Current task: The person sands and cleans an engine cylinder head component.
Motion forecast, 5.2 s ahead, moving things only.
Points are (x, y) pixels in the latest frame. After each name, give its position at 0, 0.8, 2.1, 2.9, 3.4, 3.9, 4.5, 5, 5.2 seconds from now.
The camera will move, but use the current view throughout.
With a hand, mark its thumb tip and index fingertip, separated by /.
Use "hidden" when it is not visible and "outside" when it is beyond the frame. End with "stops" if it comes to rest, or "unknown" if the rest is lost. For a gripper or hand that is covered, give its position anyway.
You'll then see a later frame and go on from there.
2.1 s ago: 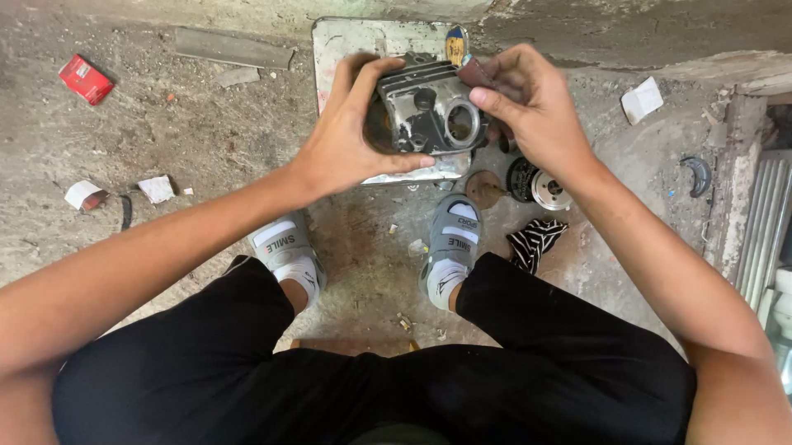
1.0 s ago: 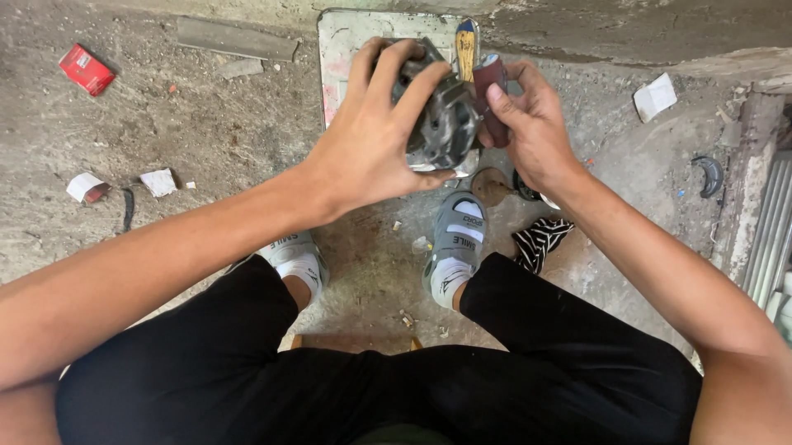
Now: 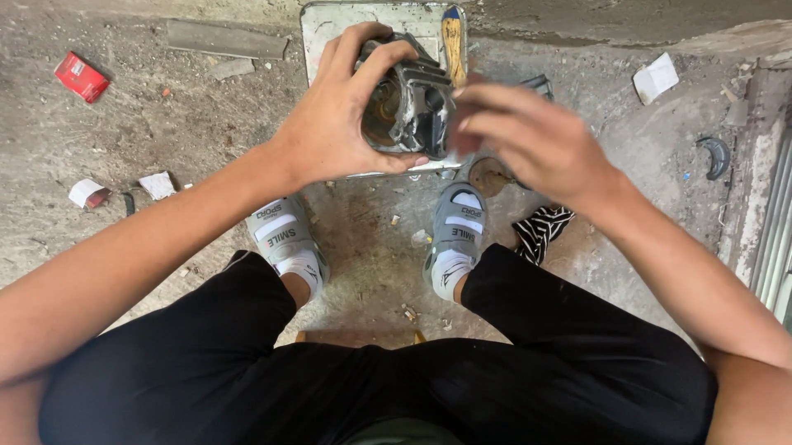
folded maroon sandpaper: (465, 121) (444, 136) (479, 120) (469, 125) (459, 126) (491, 90) (490, 135) (509, 131) (497, 131)
left hand: (413, 167)/(412, 54) (407, 172)/(422, 48) (410, 167)/(429, 31) (417, 171)/(432, 45) (411, 177)/(436, 57) (422, 173)/(442, 60) (427, 171)/(437, 50) (409, 173)/(426, 60) (411, 172)/(433, 60)
right hand: (473, 136)/(461, 128) (436, 185)/(438, 147) (466, 169)/(464, 124) (507, 102)/(478, 111) (460, 144)/(455, 147) (520, 94)/(507, 82) (488, 145)/(495, 71) (511, 152)/(518, 115) (496, 139)/(503, 104)

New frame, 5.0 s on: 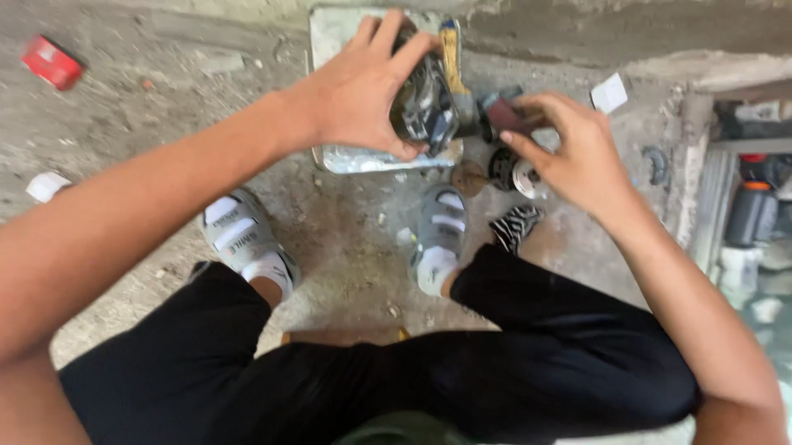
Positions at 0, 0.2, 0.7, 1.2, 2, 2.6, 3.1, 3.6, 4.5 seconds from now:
folded maroon sandpaper: (505, 116) (494, 116) (472, 115) (459, 129) (462, 118) (455, 121) (461, 116) (464, 89) (460, 121)
left hand: (411, 155)/(434, 46) (415, 153)/(441, 46) (419, 159)/(437, 52) (418, 154)/(436, 60) (446, 153)/(443, 42) (429, 144)/(443, 63) (431, 146)/(446, 58) stops
right hand: (507, 135)/(513, 102) (493, 124)/(500, 92) (467, 119)/(478, 75) (454, 134)/(452, 89) (447, 177)/(452, 119) (461, 176)/(447, 134) (465, 144)/(454, 125) (484, 106)/(472, 73) (464, 143)/(448, 137)

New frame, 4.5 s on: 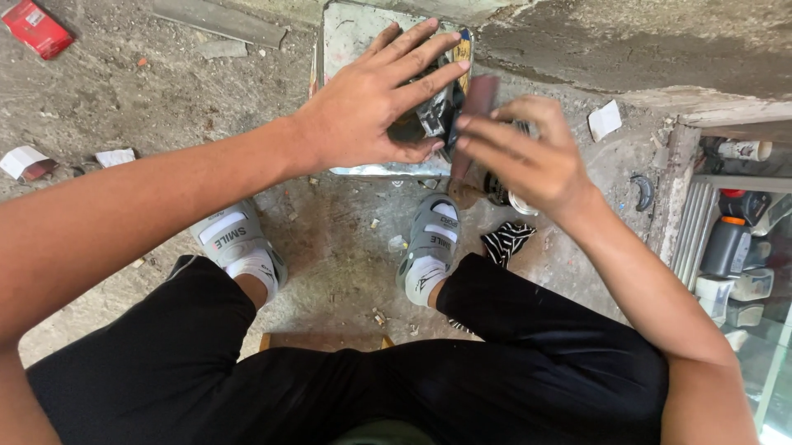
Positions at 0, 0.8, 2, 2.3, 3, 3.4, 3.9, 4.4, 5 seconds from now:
folded maroon sandpaper: (473, 126) (459, 147) (443, 160) (477, 118) (456, 128) (474, 108) (465, 135) (462, 135) (452, 155)
right hand: (473, 149)/(459, 142) (457, 161)/(448, 154) (438, 197)/(424, 189) (456, 151)/(454, 147) (446, 156)/(437, 152) (447, 147)/(450, 130) (457, 144)/(471, 112) (456, 190)/(456, 135) (445, 209)/(447, 156)

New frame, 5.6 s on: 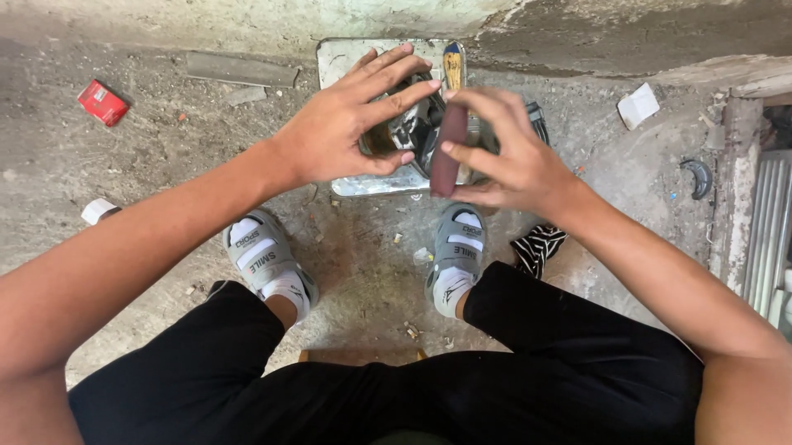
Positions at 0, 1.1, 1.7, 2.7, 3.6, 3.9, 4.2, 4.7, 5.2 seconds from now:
folded maroon sandpaper: (449, 146) (443, 134) (431, 164) (448, 116) (434, 145) (442, 115) (436, 125) (448, 107) (426, 148)
left hand: (410, 162)/(438, 83) (407, 149)/(435, 83) (410, 151)/(433, 83) (409, 149)/(435, 81) (404, 149)/(429, 79) stops
right hand: (447, 196)/(443, 148) (442, 180)/(443, 144) (424, 206)/(429, 176) (432, 173)/(444, 119) (426, 192)/(430, 149) (428, 167)/(435, 129) (423, 171)/(433, 126) (433, 146)/(445, 104) (419, 198)/(425, 159)

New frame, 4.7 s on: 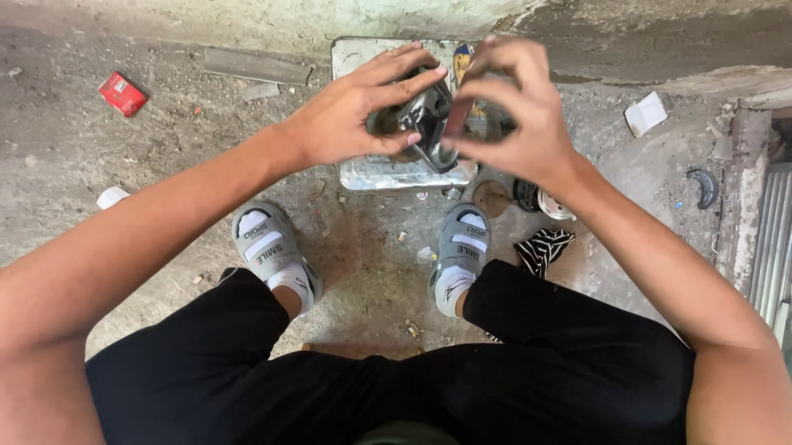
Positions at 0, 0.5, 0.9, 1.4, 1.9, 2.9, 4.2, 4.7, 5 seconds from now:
folded maroon sandpaper: (463, 104) (440, 143) (442, 136) (434, 154) (439, 145) (442, 147) (443, 139) (472, 121) (458, 138)
right hand: (447, 141)/(460, 100) (432, 192)/(439, 153) (435, 181)/(445, 141) (432, 199)/(439, 163) (429, 191)/(439, 147) (429, 194)/(435, 157) (438, 186)/(444, 138) (458, 166)/(456, 125) (465, 159)/(455, 137)

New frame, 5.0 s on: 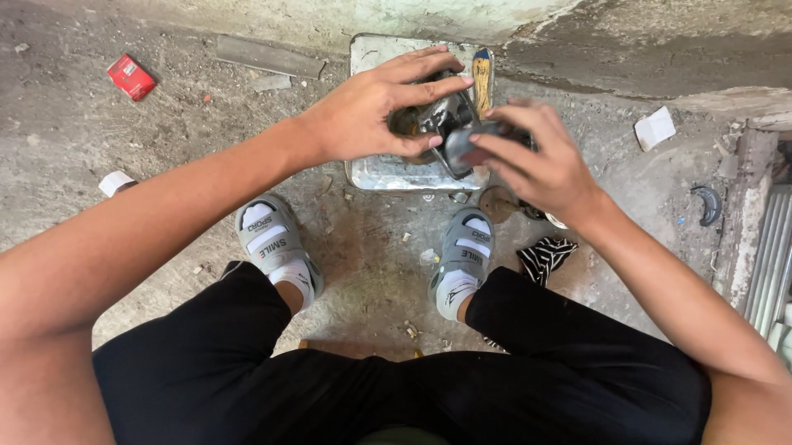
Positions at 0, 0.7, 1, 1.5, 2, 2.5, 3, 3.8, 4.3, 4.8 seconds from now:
black and silver finned cylinder head: (432, 115) (434, 119) (431, 118) (430, 119) (431, 119) (435, 121) (433, 120) (446, 130) stops
folded maroon sandpaper: (476, 143) (467, 163) (465, 169) (470, 152) (467, 165) (486, 133) (460, 185) (550, 102) (501, 146) (456, 206)
left hand: (435, 147)/(474, 81) (435, 149)/(474, 84) (436, 145)/(471, 83) (436, 149)/(471, 84) (438, 147)/(472, 84) (438, 153)/(475, 86) (438, 149)/(473, 86) (438, 153)/(476, 93) stops
right hand: (481, 165)/(475, 143) (470, 184)/(462, 162) (463, 182)/(457, 167) (457, 174)/(466, 154) (457, 169)/(458, 162) (504, 135)/(488, 134) (459, 185)/(456, 173) (533, 113)/(541, 90) (513, 164)/(500, 147) (466, 215)/(459, 197)

